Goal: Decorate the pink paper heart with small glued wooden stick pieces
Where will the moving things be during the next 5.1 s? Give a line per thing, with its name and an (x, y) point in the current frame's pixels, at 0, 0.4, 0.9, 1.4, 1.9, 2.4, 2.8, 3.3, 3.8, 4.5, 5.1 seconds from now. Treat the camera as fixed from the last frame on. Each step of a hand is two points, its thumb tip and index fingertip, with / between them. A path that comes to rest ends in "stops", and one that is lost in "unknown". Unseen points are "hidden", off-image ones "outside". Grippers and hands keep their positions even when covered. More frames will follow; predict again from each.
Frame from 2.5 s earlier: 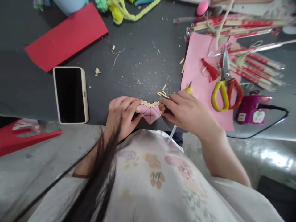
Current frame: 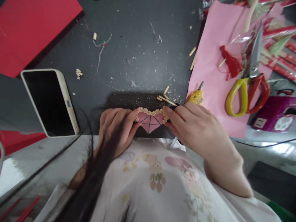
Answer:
pink paper heart with wooden trim: (150, 120) (151, 120) (150, 121) (150, 121) (151, 120) (151, 120) (150, 118) (148, 117) (145, 120) (134, 115) (125, 112)
left hand: (136, 122)/(139, 111) (135, 123)/(137, 111) (132, 130)/(134, 124) (136, 133)/(138, 128) (143, 136)/(147, 133) (148, 140)/(151, 134) (148, 140)/(151, 133) (146, 139)/(149, 133) (142, 141)/(146, 136) (132, 138)/(136, 128) (125, 136)/(128, 127)
right hand: (168, 121)/(165, 108) (175, 122)/(170, 107) (175, 134)/(170, 128) (173, 132)/(173, 130) (169, 126)/(170, 123) (158, 137)/(158, 128) (156, 138)/(156, 124) (155, 138)/(155, 123) (150, 141)/(150, 125) (140, 138)/(141, 122) (134, 133)/(135, 117)

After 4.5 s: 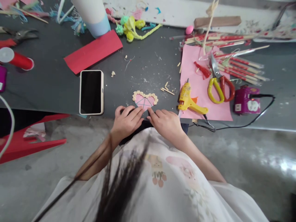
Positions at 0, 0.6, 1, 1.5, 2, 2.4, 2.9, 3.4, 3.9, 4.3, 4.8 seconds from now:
pink paper heart with wooden trim: (145, 100) (139, 97) stops
left hand: (142, 119)/(146, 110) (138, 116)/(140, 108) (130, 111)/(133, 106) (129, 112)/(133, 109) (132, 114)/(135, 113) (132, 115)/(134, 116) (134, 118)/(137, 118) (135, 118)/(137, 120) stops
right hand: (149, 118)/(149, 109) (145, 113)/(145, 105) (145, 111)/(144, 105) (145, 111)/(144, 105) (145, 111)/(144, 105) (145, 111)/(144, 105) (145, 111)/(144, 105) (145, 112)/(144, 105) (147, 114)/(143, 107) (147, 115)/(142, 108) (150, 111)/(147, 105)

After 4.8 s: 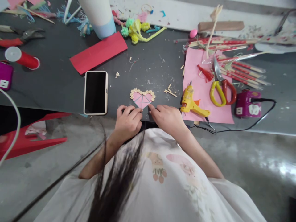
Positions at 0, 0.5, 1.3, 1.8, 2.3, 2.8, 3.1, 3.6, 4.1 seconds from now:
yellow hot glue gun: (189, 103) (189, 103) (201, 100) (210, 91) (220, 89) (222, 87) stops
thin wooden stick: (172, 94) (172, 94) (172, 94) (172, 94) (172, 94) (172, 94) (172, 94) (170, 93) (183, 89)
left hand: (139, 118)/(141, 119) (145, 116)/(151, 116) (167, 117)/(174, 120) (171, 115)/(177, 118) (168, 113)/(173, 115) (167, 113)/(170, 114) (162, 112)/(167, 113) (157, 111)/(162, 112) (166, 100)/(169, 98)
right hand: (153, 112)/(150, 106) (182, 110)/(184, 114) (201, 109)/(200, 101) (208, 98)/(207, 94) (204, 99)/(201, 95) (189, 100)/(186, 100) (182, 97)/(179, 99) (178, 94)/(175, 98) (191, 91)/(187, 94)

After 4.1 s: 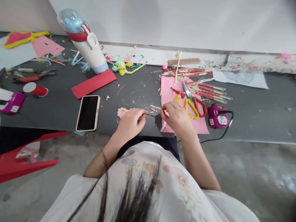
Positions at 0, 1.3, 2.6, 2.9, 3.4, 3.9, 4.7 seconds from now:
thin wooden stick: (157, 107) (152, 113) (152, 106) (154, 108) (155, 108) (156, 108) (159, 108)
left hand: (144, 116)/(147, 115) (153, 103)/(152, 111) (155, 109)/(154, 113) (155, 111)/(154, 113) (157, 112)/(156, 114) (158, 112)/(156, 114) (160, 112)/(158, 115)
right hand: (163, 109)/(162, 111) (156, 120)/(154, 120) (168, 115)/(168, 112) (182, 115)/(186, 109) (181, 115)/(183, 110) (190, 111)/(190, 106) (192, 109)/(196, 104)

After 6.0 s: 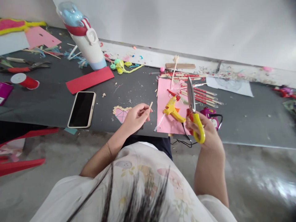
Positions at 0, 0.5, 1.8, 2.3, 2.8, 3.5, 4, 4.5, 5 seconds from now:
scissors with yellow and red handles: (194, 113) (168, 132) (156, 131) (155, 132) (156, 134) (151, 136) (151, 137) (152, 138) (152, 135)
thin wooden stick: (150, 106) (149, 109) (144, 115) (143, 118) (143, 120) (139, 122) (140, 124) (141, 124) (144, 119)
left hand: (151, 110)/(151, 113) (148, 113)/(149, 116) (142, 119)/(144, 122) (143, 118)/(138, 127) (143, 121)/(138, 130) (139, 124)/(134, 133) (139, 125)/(133, 134) (140, 125)/(135, 133) (143, 121)/(144, 126)
right hand: (186, 121)/(186, 113) (163, 148)/(165, 127) (152, 141)/(157, 127) (151, 141)/(156, 128) (152, 144)/(156, 128) (148, 147)/(153, 130) (147, 147)/(151, 131) (148, 145)/(151, 134) (153, 145)/(151, 130)

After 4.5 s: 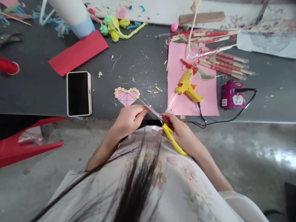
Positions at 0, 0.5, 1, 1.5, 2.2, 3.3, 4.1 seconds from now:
scissors with yellow and red handles: (164, 123) (165, 120) (160, 118) (156, 125) (159, 121) (156, 127) (154, 128)
thin wooden stick: (148, 107) (152, 101) (151, 100) (152, 108) (151, 103) (148, 108) (146, 112)
left hand: (148, 109)/(142, 118) (152, 104)/(152, 110) (150, 102)/(150, 109) (150, 110)/(148, 116) (147, 121)/(144, 110) (164, 158)/(155, 120) (163, 151)/(154, 124)
right hand: (158, 130)/(160, 117) (164, 130)/(160, 114) (159, 130)/(156, 117) (154, 137)/(152, 122) (156, 132)/(156, 119) (154, 139)/(155, 121) (149, 144)/(149, 135)

